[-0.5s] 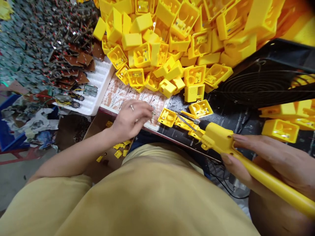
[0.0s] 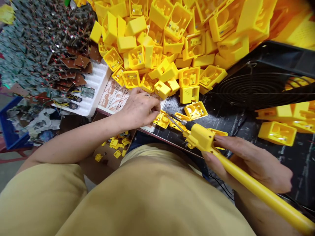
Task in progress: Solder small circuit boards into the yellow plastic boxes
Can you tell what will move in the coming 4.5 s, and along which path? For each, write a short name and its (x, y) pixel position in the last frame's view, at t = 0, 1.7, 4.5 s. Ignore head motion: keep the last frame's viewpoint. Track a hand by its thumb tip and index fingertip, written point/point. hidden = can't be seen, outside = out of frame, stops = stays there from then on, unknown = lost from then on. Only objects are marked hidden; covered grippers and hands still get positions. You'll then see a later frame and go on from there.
yellow soldering gun: (202, 138) (230, 117) hidden
yellow plastic box: (162, 120) (163, 120) (180, 123)
yellow plastic box: (219, 138) (196, 133) (217, 136)
small wired circuit board: (88, 92) (88, 92) (136, 116)
left hand: (156, 111)/(156, 112) (159, 126)/(173, 116) (138, 104)/(135, 102)
right hand: (204, 150)/(213, 140) (205, 138)/(218, 121) unknown

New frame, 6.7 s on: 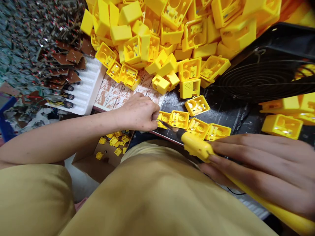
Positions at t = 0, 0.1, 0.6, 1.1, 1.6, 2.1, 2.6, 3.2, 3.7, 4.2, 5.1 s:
yellow soldering gun: (198, 147) (205, 145) (211, 141) (202, 139) (189, 139) (204, 140) (200, 123) (196, 105) (194, 107) (173, 95) (169, 108)
yellow plastic box: (198, 128) (198, 128) (198, 128) (198, 128) (198, 128) (198, 128) hidden hidden hidden (222, 132) (222, 132)
yellow plastic box: (164, 119) (164, 119) (162, 120) (161, 120) (162, 120) (163, 119) (163, 120) (175, 119) (174, 120) hidden hidden
yellow plastic box: (128, 75) (128, 75) (128, 75) (128, 75) (128, 75) (128, 75) (128, 75) (131, 82) (158, 103) (158, 108) (156, 122)
left hand: (152, 121)/(150, 122) (152, 120)/(150, 122) (150, 119)/(147, 121) (152, 114)/(152, 116) (152, 114)/(152, 116) (153, 115)/(152, 117) (161, 130)/(164, 113) (141, 91)/(134, 70) (151, 102)/(148, 98) (86, 69)/(88, 65) (125, 101)/(129, 100)
right hand: (200, 167)/(208, 159) (214, 166)/(222, 156) (216, 158)/(223, 144) (208, 153)/(211, 140) (194, 152)/(202, 153) (211, 155)/(211, 154) unknown

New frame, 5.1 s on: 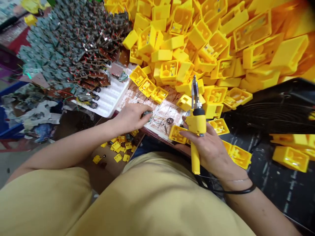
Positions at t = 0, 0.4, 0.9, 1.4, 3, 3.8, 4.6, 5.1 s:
yellow soldering gun: (197, 125) (225, 131) (232, 147) (242, 168) hidden (232, 160) (211, 159) (249, 158)
small wired circuit board: (146, 115) (154, 124) (157, 123) (165, 129) hidden hidden hidden hidden
left hand: (151, 110)/(151, 109) (159, 123)/(157, 117) (168, 125)/(165, 127) (168, 132)/(167, 134) (169, 134)/(166, 135) (171, 130)/(170, 132) (174, 125)/(170, 126) (174, 125)/(170, 126)
right hand: (179, 142)/(179, 134) (194, 144)/(199, 141) unknown

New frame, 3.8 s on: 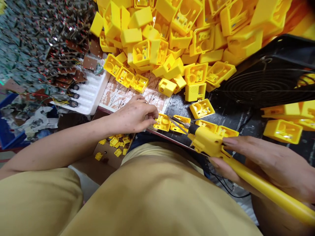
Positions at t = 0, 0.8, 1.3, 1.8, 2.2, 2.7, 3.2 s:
yellow soldering gun: (208, 142) (189, 143) (224, 137) (210, 121) (203, 112) (206, 107) (185, 102)
yellow plastic box: (162, 123) (165, 122) (164, 121) (163, 121) (178, 122) (179, 121) hidden
yellow plastic box: (139, 83) (139, 83) (139, 83) (139, 83) (141, 85) (155, 109) (163, 115)
yellow plastic box: (125, 77) (125, 77) (125, 77) (125, 77) (125, 77) (125, 77) (124, 85)
left hand: (153, 119)/(153, 122) (156, 114)/(153, 116) (156, 115)/(153, 116) (162, 127)/(168, 115) (137, 95)/(138, 88) (159, 118)/(158, 101) (130, 96)/(130, 90)
right hand: (214, 156)/(217, 141) (191, 154)/(195, 155) (217, 156)/(239, 141) unknown

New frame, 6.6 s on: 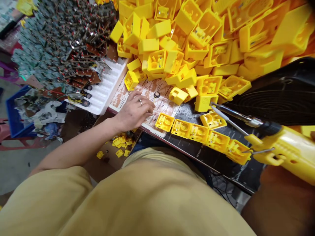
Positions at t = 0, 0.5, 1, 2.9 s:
yellow soldering gun: hidden hidden (204, 153) (213, 144)
small wired circuit board: (149, 113) (152, 115) (152, 119) (154, 119)
left hand: (151, 112)/(150, 114) (154, 113)/(153, 115) (155, 121)/(153, 124) (157, 115)/(155, 112)

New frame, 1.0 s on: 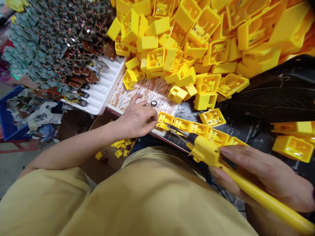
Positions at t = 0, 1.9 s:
yellow soldering gun: (206, 151) (214, 142)
left hand: (155, 120)/(153, 123) (157, 114)/(154, 111)
right hand: (210, 163)/(212, 152) (218, 152)/(230, 139)

